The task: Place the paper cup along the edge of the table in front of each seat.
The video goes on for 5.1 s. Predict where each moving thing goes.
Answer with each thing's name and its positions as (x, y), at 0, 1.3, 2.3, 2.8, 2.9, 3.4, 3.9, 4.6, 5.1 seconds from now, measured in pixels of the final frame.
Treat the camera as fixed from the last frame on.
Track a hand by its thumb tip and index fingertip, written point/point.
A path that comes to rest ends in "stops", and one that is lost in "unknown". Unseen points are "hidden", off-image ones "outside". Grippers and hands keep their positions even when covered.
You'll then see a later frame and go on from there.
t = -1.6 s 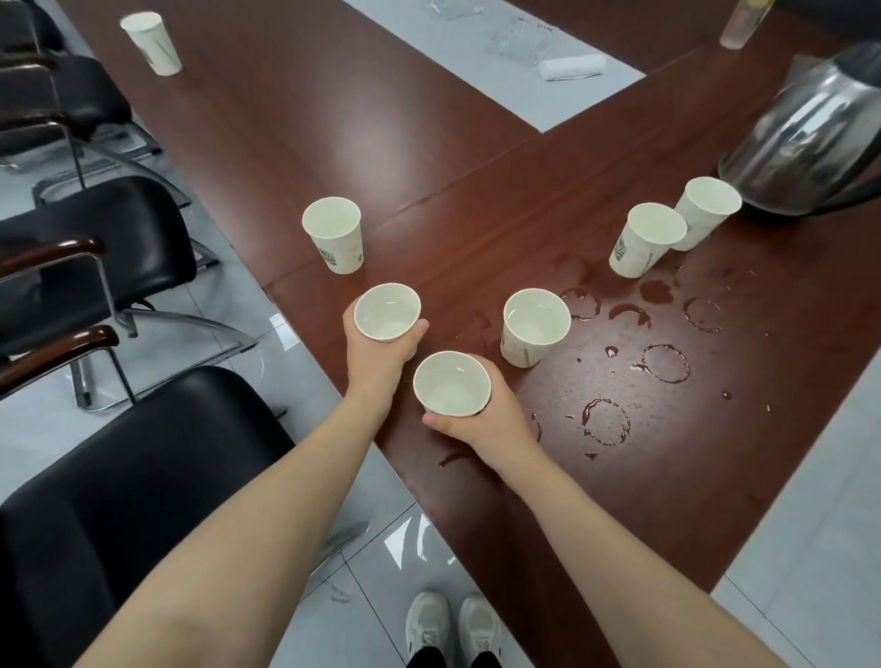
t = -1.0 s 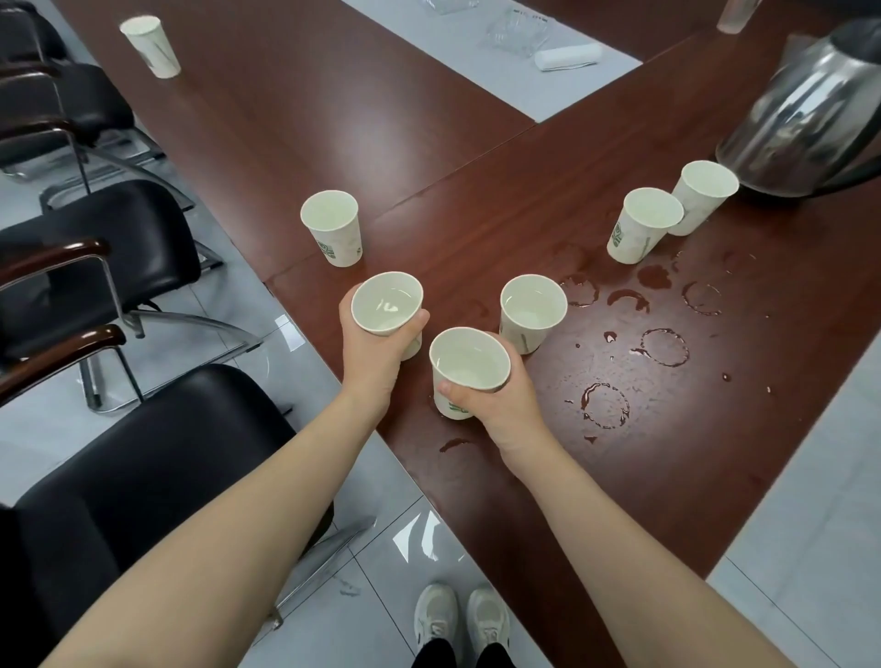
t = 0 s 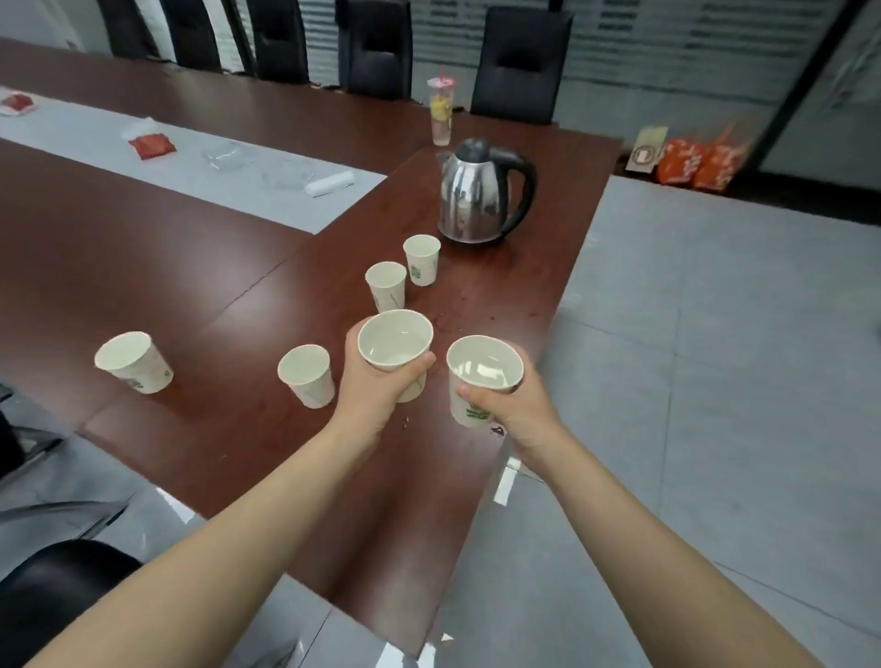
white paper cup: (396, 351) (752, 231) (776, 105) (734, 71) (725, 63) (684, 50) (640, 36) (551, 43) (508, 59)
white paper cup: (483, 377) outside (867, 120) (800, 73) (788, 65) (733, 48) (672, 29) (569, 32) (518, 38)
left hand: (434, 361)/(388, 321) (808, 230)/(747, 219) (810, 95)/(770, 95) (756, 66)/(735, 60) (752, 52)/(722, 55) (703, 43)/(682, 40) (658, 22)/(631, 32) (564, 30)/(539, 44) (513, 51)/(501, 56)
right hand: (450, 393)/(479, 349) outside (857, 119)/(861, 111) (790, 72)/(795, 66) (776, 67)/(786, 55) (724, 50)/(730, 39) (667, 33)/(668, 22) (568, 37)/(562, 26) (523, 42)/(510, 36)

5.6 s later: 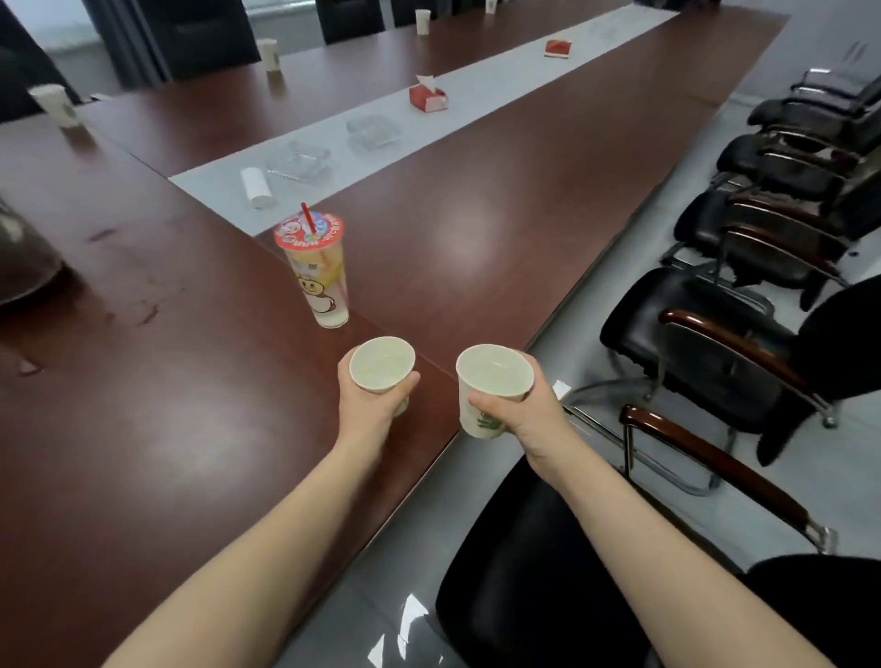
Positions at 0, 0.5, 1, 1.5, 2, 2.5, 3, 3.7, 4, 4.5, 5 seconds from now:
white paper cup: (493, 387) (471, 381) (460, 384) (456, 400) (675, 593) hidden hidden hidden hidden outside outside
left hand: (414, 382)/(373, 352) (407, 375)/(361, 351) (396, 390)/(334, 356) (372, 379)/(336, 341) (657, 523)/(678, 541) unknown
right hand: (465, 404)/(487, 357) (447, 394)/(462, 354) (435, 394)/(452, 356) (420, 421)/(446, 364) outside/(672, 526) unknown

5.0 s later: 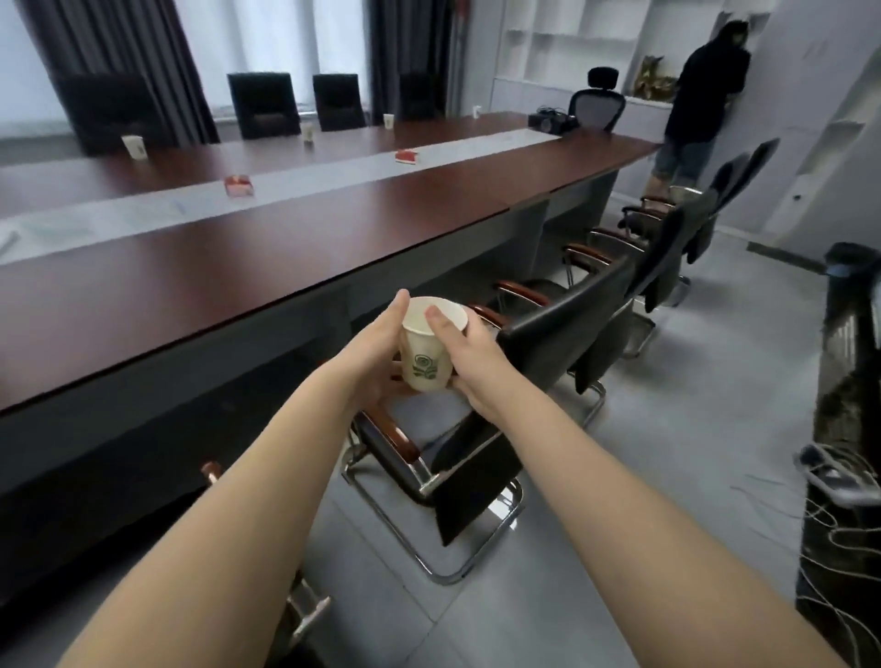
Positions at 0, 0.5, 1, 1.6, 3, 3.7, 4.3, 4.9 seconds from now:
white paper cup: (429, 343) (347, 245) (302, 212) (307, 237) (310, 242) (310, 242) hidden hidden
left hand: (410, 288)/(434, 324) (325, 205)/(345, 225) (279, 184)/(299, 195) (292, 215)/(300, 227) (250, 204)/(251, 217) outside outside unknown
right hand: (427, 308)/(432, 305) (343, 212)/(348, 214) (303, 185)/(297, 188) (309, 220)/(303, 222) (301, 208)/(309, 212) (65, 321)/(87, 314) outside unknown

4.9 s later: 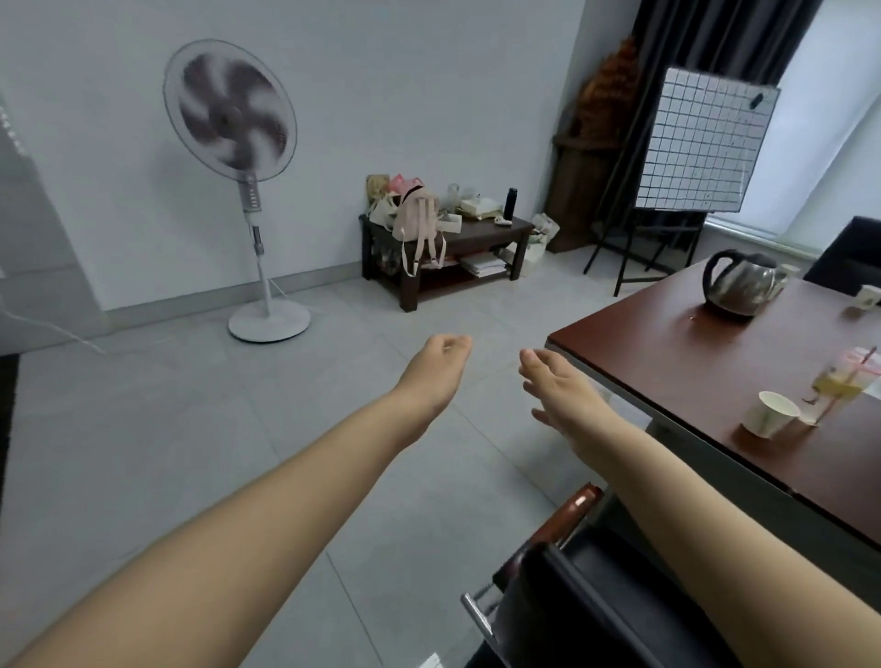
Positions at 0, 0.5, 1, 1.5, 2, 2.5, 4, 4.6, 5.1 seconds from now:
left hand: (463, 332)/(462, 344) (414, 280)/(418, 292) (450, 224)/(452, 235) (492, 203)/(494, 211) (555, 197)/(557, 202) (623, 193)/(624, 198) (773, 249)/(774, 257) (768, 282)/(780, 291) (765, 281)/(783, 289)
right hand: (523, 346)/(527, 348) (459, 284)/(470, 294) (483, 233)/(483, 241) (509, 208)/(516, 218) (567, 203)/(571, 214) (635, 197)/(636, 205) (772, 248)/(779, 260) (760, 280)/(773, 294) (756, 282)/(759, 305)

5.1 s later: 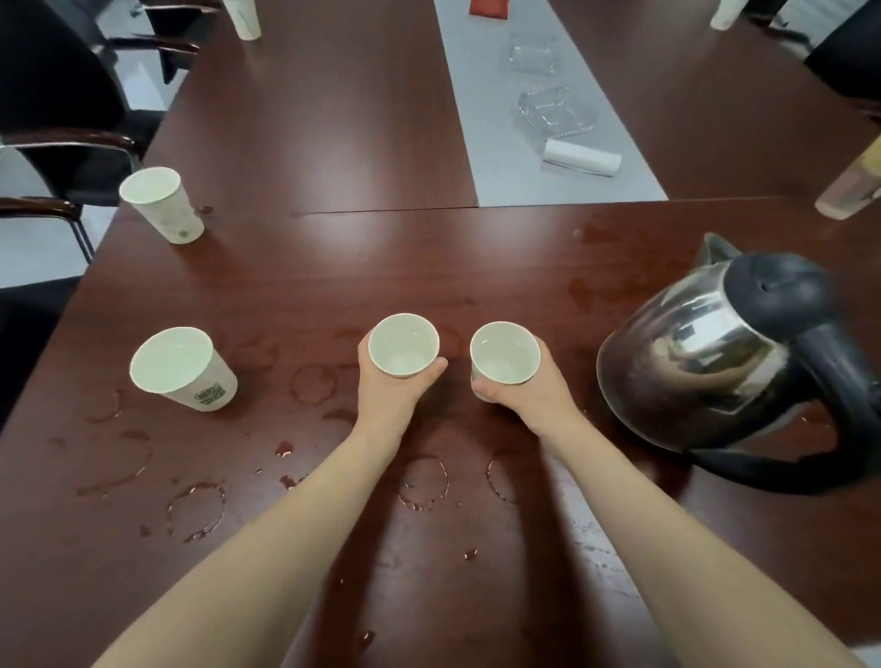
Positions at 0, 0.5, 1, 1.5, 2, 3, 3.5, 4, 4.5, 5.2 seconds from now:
white paper cup: (405, 351) (413, 358) (434, 355) (545, 295) outside hidden hidden outside outside outside
white paper cup: (504, 361) (500, 369) (515, 367) (730, 346) hidden hidden hidden hidden outside outside
left hand: (452, 361)/(392, 330) (446, 377)/(410, 338) (478, 372)/(433, 326) (639, 327)/(550, 251) unknown
right hand: (456, 389)/(492, 362) (469, 388)/(500, 344) (484, 381)/(506, 337) (657, 360)/(688, 267) unknown

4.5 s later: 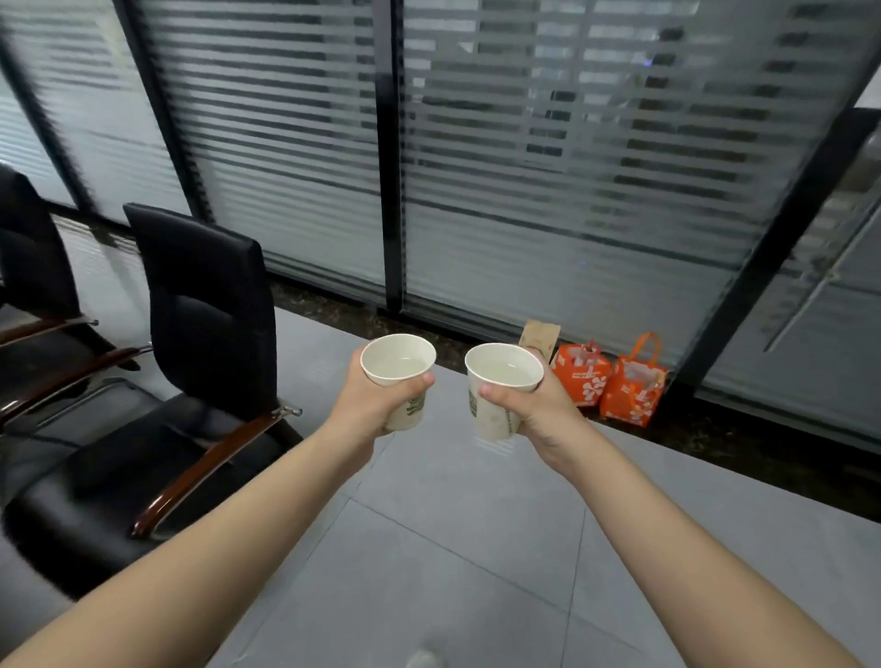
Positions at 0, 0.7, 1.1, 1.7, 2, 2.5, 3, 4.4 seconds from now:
white paper cup: (399, 377) (369, 218) (347, 192) (279, 174) (229, 154) (173, 147) (108, 126) outside
white paper cup: (502, 387) (436, 218) (393, 188) (316, 161) (266, 142) (201, 139) (137, 125) outside
left hand: (433, 374)/(405, 344) (388, 210)/(367, 205) (361, 186)/(343, 185) (293, 164)/(269, 174) (243, 146)/(219, 153) (187, 140)/(164, 146) (120, 121)/(95, 123) outside
right hand: (473, 392)/(489, 354) (424, 218)/(427, 206) (385, 190)/(383, 181) (311, 157)/(303, 159) (262, 142)/(255, 140) (198, 139)/(188, 137) (134, 124)/(125, 121) outside

